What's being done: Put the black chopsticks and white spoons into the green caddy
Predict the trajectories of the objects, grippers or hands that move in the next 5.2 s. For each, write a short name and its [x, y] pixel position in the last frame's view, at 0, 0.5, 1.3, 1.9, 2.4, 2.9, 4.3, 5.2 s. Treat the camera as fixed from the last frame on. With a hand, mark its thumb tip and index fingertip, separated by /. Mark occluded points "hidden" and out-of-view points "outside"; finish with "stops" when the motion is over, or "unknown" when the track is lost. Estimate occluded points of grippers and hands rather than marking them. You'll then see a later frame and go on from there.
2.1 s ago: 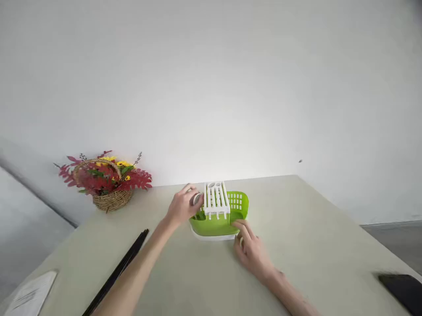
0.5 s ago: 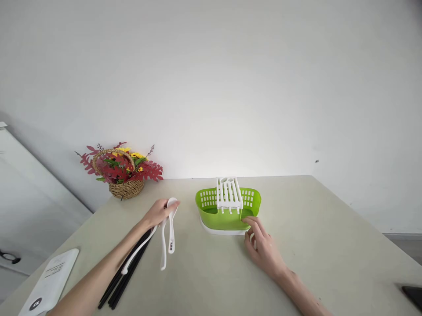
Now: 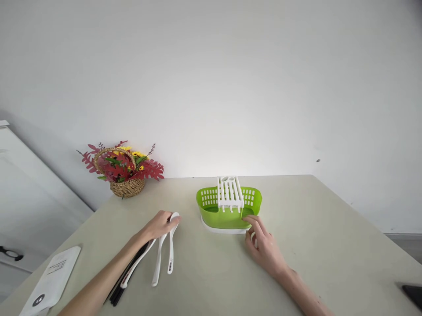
green caddy with white rack: [229, 209] [229, 209] [229, 209] [229, 209] [229, 209] [229, 209] [174, 191] [174, 187]
bunch of white spoons: [160, 246] [162, 249] [164, 254] stops
left hand: [181, 219]/[168, 225] [184, 224]/[170, 230] [183, 226]/[175, 234] [185, 226]/[180, 232] [183, 226]/[180, 230] [190, 196]/[193, 194] [190, 183]/[193, 175] [252, 226]/[258, 234]
right hand: [249, 233]/[243, 223] [250, 233]/[243, 222] [250, 234]/[243, 223] [250, 234]/[243, 223] [250, 234]/[243, 222] [250, 235]/[243, 222] [249, 239]/[242, 241] [249, 242]/[242, 244]

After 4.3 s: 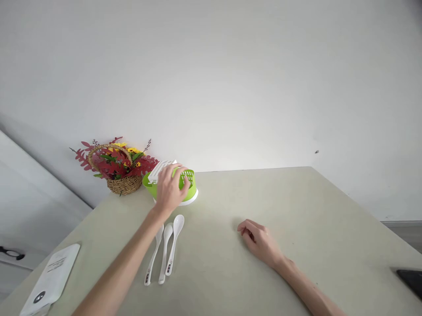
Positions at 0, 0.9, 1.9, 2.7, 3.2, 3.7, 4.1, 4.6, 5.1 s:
left hand: [187, 178]/[189, 170] [249, 218]/[256, 226] stops

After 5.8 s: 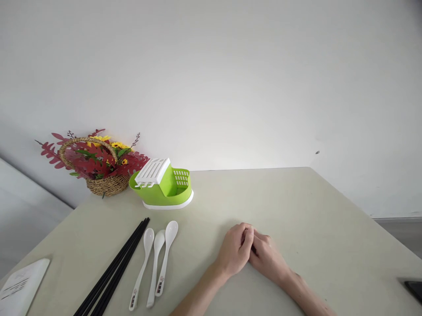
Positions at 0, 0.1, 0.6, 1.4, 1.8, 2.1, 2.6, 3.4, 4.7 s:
bunch of black chopsticks: [117, 267] [117, 267] [117, 267] [117, 267] [114, 272] [113, 273] [114, 271] [107, 260] [216, 268]
left hand: [252, 228]/[259, 237] [252, 228]/[259, 237] [252, 228]/[259, 237] [247, 244]/[247, 233] [119, 269]/[113, 263] [104, 302]/[83, 288] [109, 289]/[109, 263] [103, 283]/[106, 262] [198, 293]/[211, 269]
right hand: [249, 243]/[241, 247] [249, 243]/[241, 247] [249, 243]/[241, 248] [246, 242]/[239, 245] [247, 243]/[239, 243] [247, 243]/[239, 243] [247, 243]/[239, 243] [247, 242]/[240, 242] [256, 232]/[251, 227]

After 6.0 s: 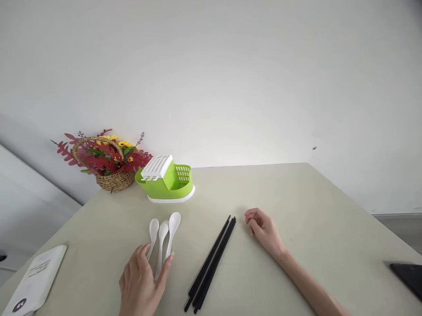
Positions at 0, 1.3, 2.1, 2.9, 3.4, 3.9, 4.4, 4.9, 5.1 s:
bunch of white spoons: [161, 247] [161, 245] [159, 246] [159, 245] [159, 245] [162, 242] [160, 240] [225, 248] [242, 252]
left hand: [167, 257]/[149, 246] [170, 245]/[160, 247] [167, 246]/[158, 250] [163, 245]/[156, 252] [161, 245]/[157, 253] [162, 245]/[159, 252] [161, 244]/[160, 250] [217, 256]/[221, 252] [232, 262]/[237, 247]
right hand: [250, 221]/[246, 218] [250, 222]/[246, 219] [251, 222]/[246, 219] [251, 222]/[246, 219] [250, 222]/[245, 219] [250, 222]/[245, 219] [249, 223]/[245, 218] [269, 209]/[266, 205] [277, 205]/[275, 201]

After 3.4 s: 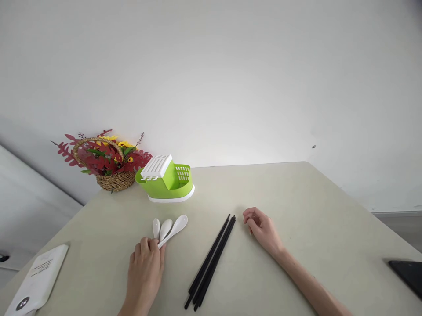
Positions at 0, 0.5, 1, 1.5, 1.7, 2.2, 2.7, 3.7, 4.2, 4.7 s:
green caddy with white rack: [166, 181] [166, 181] [166, 181] [166, 181] [166, 181] [166, 181] [166, 181] [169, 180] [219, 180] [245, 183]
bunch of white spoons: [159, 244] [162, 241] [160, 239] [224, 246] [241, 250] [247, 254] [248, 257] [251, 263] stops
left hand: [161, 244]/[158, 252] [162, 244]/[159, 251] [161, 243]/[160, 249] [216, 255]/[221, 251] [232, 261]/[236, 246] [238, 263]/[243, 249] unknown
right hand: [250, 221]/[245, 218] [249, 221]/[245, 218] [249, 221]/[244, 217] [268, 208]/[266, 204] [277, 204]/[274, 200] [279, 203]/[275, 198] [277, 204]/[274, 199] [273, 205]/[270, 201] stops

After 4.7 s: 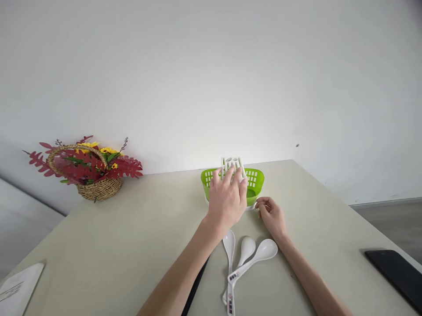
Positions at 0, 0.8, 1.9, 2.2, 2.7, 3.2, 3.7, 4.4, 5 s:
pair of black chopsticks: hidden hidden hidden [194, 260] [194, 260] [193, 258] [182, 259] [183, 247] [189, 222]
left hand: [245, 181]/[244, 171] [187, 203]/[190, 206] [204, 239]/[193, 240] [204, 241]/[194, 239] [204, 238]/[194, 239] [203, 238]/[195, 239] [193, 238]/[190, 235] [185, 246]/[188, 246] [186, 214]/[186, 212]
right hand: [258, 205]/[258, 203] [257, 208]/[256, 208] [256, 208]/[255, 210] stops

